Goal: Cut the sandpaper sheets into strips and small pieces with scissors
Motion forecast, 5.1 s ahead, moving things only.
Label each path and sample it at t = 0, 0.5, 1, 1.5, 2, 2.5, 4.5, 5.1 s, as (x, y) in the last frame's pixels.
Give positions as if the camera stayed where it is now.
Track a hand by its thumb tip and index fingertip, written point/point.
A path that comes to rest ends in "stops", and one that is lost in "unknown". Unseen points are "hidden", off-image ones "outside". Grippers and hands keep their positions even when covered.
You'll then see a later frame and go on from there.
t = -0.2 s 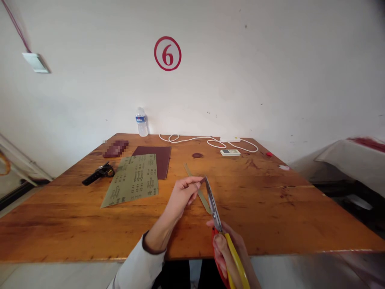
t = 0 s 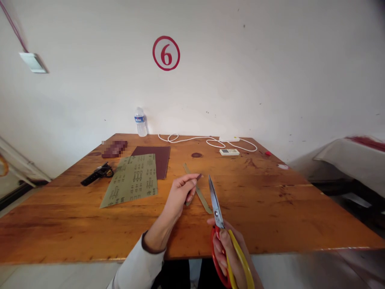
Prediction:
scissors with red and yellow handles: (220, 226) (222, 223) (237, 216) (251, 214) (228, 219) (218, 245) (216, 259) (216, 253)
narrow maroon sandpaper strip: (199, 177) (203, 179) (212, 215) (213, 203) (202, 195) (180, 193) (177, 197) (175, 197)
left hand: (198, 178)/(202, 177) (202, 183)/(204, 183) (218, 221)/(228, 222) (203, 229)/(213, 232) (216, 213)/(212, 213) (191, 194)/(190, 195) (194, 200)/(188, 205) (191, 200)/(187, 203)
right hand: (220, 228)/(208, 225) (223, 224)/(211, 221) (222, 214)/(223, 208) (241, 208)/(242, 202) (211, 215)/(216, 210) (227, 241)/(206, 250) (209, 267)/(204, 258) (214, 259)/(204, 252)

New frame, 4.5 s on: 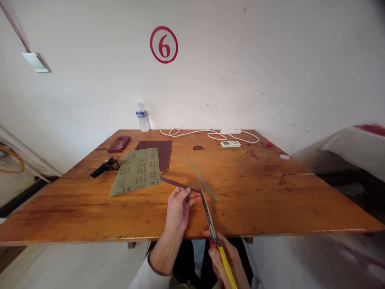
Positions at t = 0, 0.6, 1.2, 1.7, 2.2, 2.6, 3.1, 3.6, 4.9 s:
scissors with red and yellow handles: (215, 239) (215, 235) (216, 234) (213, 236) (213, 237) (213, 236) (213, 237) (218, 224) (222, 225)
narrow maroon sandpaper strip: (177, 185) (177, 185) (177, 186) (180, 188) (180, 189) (180, 190) (181, 192) (182, 190) (194, 190)
left hand: (194, 187)/(189, 192) (191, 188)/(187, 191) (192, 189)/(189, 191) (196, 188)/(191, 192) (198, 189)/(193, 191) (199, 191)/(194, 193) (200, 192)/(194, 195) (201, 195)/(198, 197) (211, 205)/(213, 208)
right hand: (209, 245)/(205, 239) (213, 239)/(205, 235) (206, 237)/(201, 236) (212, 240)/(201, 239) (211, 243)/(198, 237) (211, 244)/(203, 244) (212, 242)/(202, 242) (227, 221)/(208, 225) (229, 223)/(214, 237)

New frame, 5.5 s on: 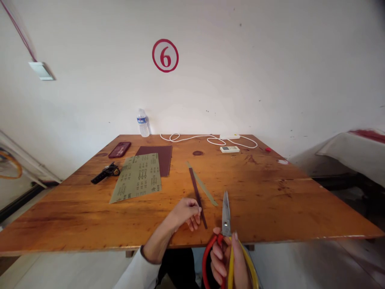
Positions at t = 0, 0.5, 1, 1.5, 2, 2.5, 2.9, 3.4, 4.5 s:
scissors with red and yellow handles: (226, 233) (225, 232) (225, 233) (225, 232) (224, 233) (225, 234) (216, 229) (219, 209) (208, 232)
maroon sandpaper sheet with green printed back: (138, 177) (138, 177) (138, 177) (135, 175) (136, 176) (140, 175) (137, 160) (196, 174) (171, 165)
maroon sandpaper sheet: (160, 158) (160, 158) (160, 158) (160, 158) (160, 158) (167, 159) (169, 163) (169, 163) hidden
left hand: (204, 211)/(199, 214) (201, 210)/(202, 210) (202, 222)/(207, 211) (163, 186)/(156, 183) (157, 187)/(154, 174) (156, 178)/(160, 171) (120, 175)/(116, 147) (177, 201)/(164, 177) (195, 188)/(188, 186)
right hand: (234, 233)/(216, 232) (231, 230)/(214, 232) (231, 231)/(215, 233) (230, 230)/(213, 232) (230, 230)/(212, 233) (234, 232)/(214, 235) (223, 226)/(204, 230) (206, 197)/(211, 188) (202, 233)/(195, 228)

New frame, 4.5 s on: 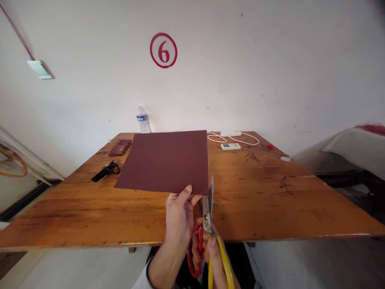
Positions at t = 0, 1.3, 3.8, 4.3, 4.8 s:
scissors with red and yellow handles: (207, 229) (207, 231) hidden hidden (227, 223)
maroon sandpaper sheet with green printed back: (167, 162) (171, 163) (181, 168) (181, 168) (178, 168)
left hand: (193, 185)/(187, 184) (193, 185)/(186, 182) (194, 200)/(195, 195) (194, 200)/(196, 195) (189, 197)/(187, 188)
right hand: (202, 230)/(194, 225) (213, 233)/(198, 227) unknown

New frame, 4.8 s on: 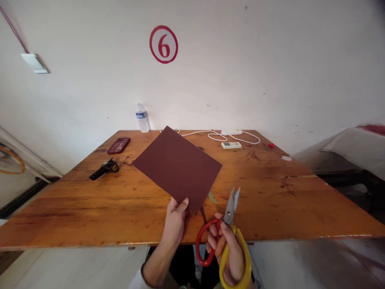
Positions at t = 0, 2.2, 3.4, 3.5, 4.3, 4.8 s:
scissors with red and yellow handles: (227, 224) (227, 222) (214, 223) (214, 226) (214, 234) (215, 234)
narrow maroon sandpaper strip: (203, 214) (193, 245) (186, 226) (187, 229) (191, 240) (190, 239)
maroon sandpaper sheet with green printed back: (177, 168) (154, 177) stops
left hand: (189, 197)/(187, 187) (182, 232)/(184, 222) (202, 183)/(199, 188) (203, 187)/(199, 190) (202, 194)/(199, 200) (202, 194)/(198, 200)
right hand: (221, 220)/(217, 216) (228, 222)/(216, 220) (215, 226)/(203, 222) (214, 229)/(203, 225) (215, 243)/(203, 231) (212, 241)/(203, 234)

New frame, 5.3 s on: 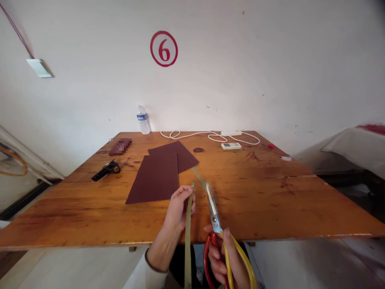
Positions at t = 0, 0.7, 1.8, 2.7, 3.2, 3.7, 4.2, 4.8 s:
narrow maroon sandpaper strip: (188, 233) (181, 232) (193, 232) (185, 235) (183, 234) (198, 184) (197, 208) (186, 176)
left hand: (195, 189)/(192, 194) (200, 192)/(198, 195) (202, 191)/(199, 194) (201, 195)/(200, 196) (202, 193)/(201, 197) (198, 187)/(201, 186) (189, 179)/(194, 175) (192, 188)/(183, 185)

